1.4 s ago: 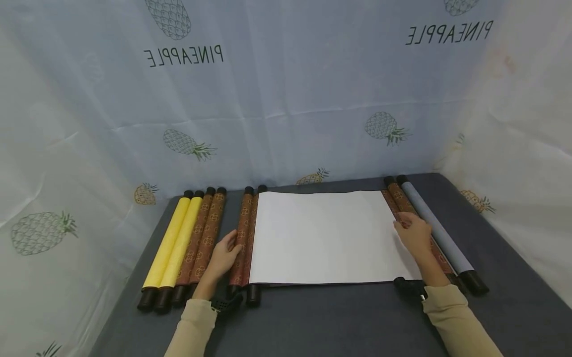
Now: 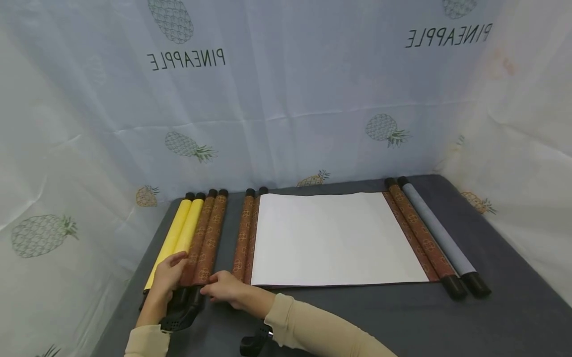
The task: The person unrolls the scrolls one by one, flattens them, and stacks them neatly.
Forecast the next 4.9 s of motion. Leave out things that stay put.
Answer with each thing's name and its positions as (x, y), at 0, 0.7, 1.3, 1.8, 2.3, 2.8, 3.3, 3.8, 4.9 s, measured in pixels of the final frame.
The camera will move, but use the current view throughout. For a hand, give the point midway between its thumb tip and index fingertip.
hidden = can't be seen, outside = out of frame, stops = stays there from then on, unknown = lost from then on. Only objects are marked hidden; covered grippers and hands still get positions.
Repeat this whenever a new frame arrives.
brown patterned scroll: (204, 242) (205, 242) (222, 235) (253, 212) (297, 200) (310, 209) (310, 206) (310, 201) (309, 205)
left hand: (182, 258) (191, 258) (221, 259) (257, 240) (301, 235) (315, 242) (308, 239) (307, 237) (296, 232)
right hand: (200, 290) (200, 285) (226, 274) (266, 259) (306, 243) (315, 233) (323, 226) (322, 220) (331, 220)

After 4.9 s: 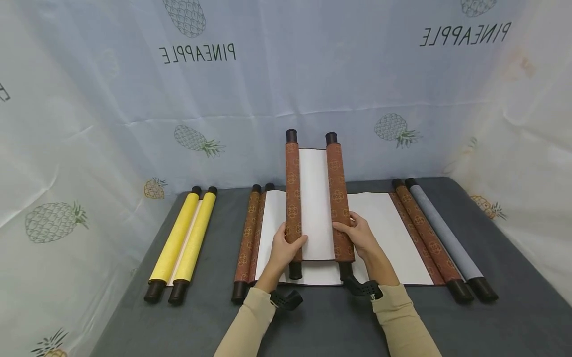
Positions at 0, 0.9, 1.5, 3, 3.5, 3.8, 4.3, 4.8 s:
left hand: (301, 229) (298, 229) (295, 228) (284, 225) (277, 222) (279, 224) (268, 220) (271, 221)
right hand: (336, 218) (334, 220) (339, 222) (346, 218) (346, 218) (350, 219) stops

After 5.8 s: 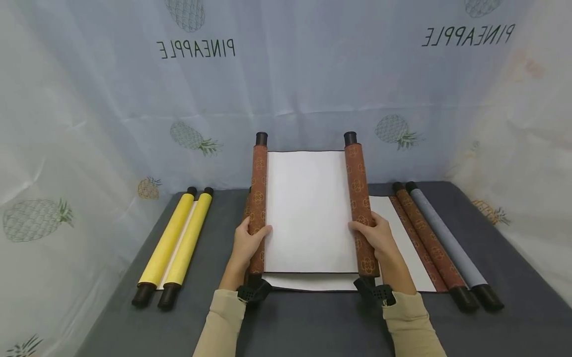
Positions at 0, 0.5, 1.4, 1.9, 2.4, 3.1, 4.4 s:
left hand: (264, 222) (257, 220) (261, 218) (255, 220) (254, 221) (252, 220) (240, 221)
right hand: (356, 219) (360, 218) (360, 220) (368, 219) (369, 223) (369, 219) (376, 213)

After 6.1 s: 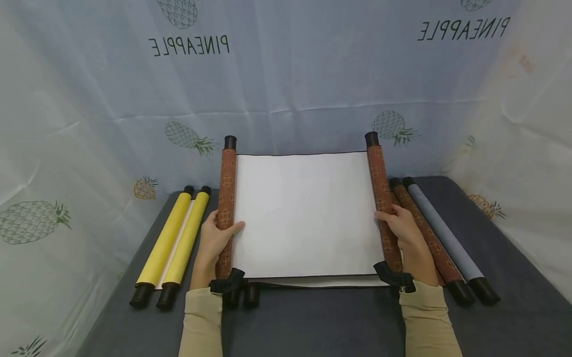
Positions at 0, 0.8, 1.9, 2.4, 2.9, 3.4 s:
left hand: (229, 217) (226, 219) (217, 218) (218, 218) (217, 217) (212, 215)

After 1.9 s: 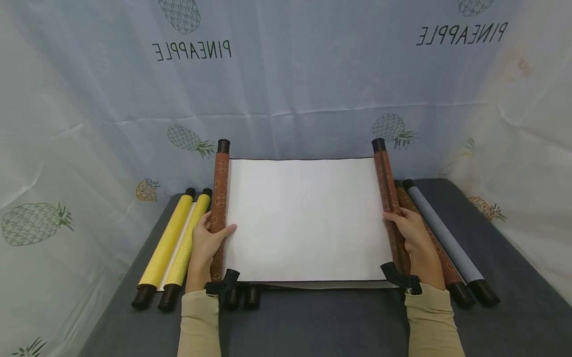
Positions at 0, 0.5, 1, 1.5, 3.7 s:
left hand: (219, 219) (220, 220) (218, 219) (213, 216) (205, 218)

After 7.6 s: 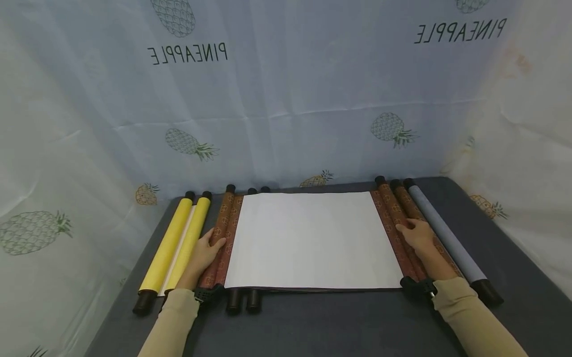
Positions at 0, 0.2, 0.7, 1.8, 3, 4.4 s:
yellow scroll: (177, 245) (177, 245) (177, 245) (177, 245) (182, 245) (209, 224)
left hand: (215, 235) (217, 235) (218, 236) (179, 237) (169, 265) (205, 254)
right hand: (409, 224) (408, 224) (407, 225) (343, 231) (248, 280) (261, 269)

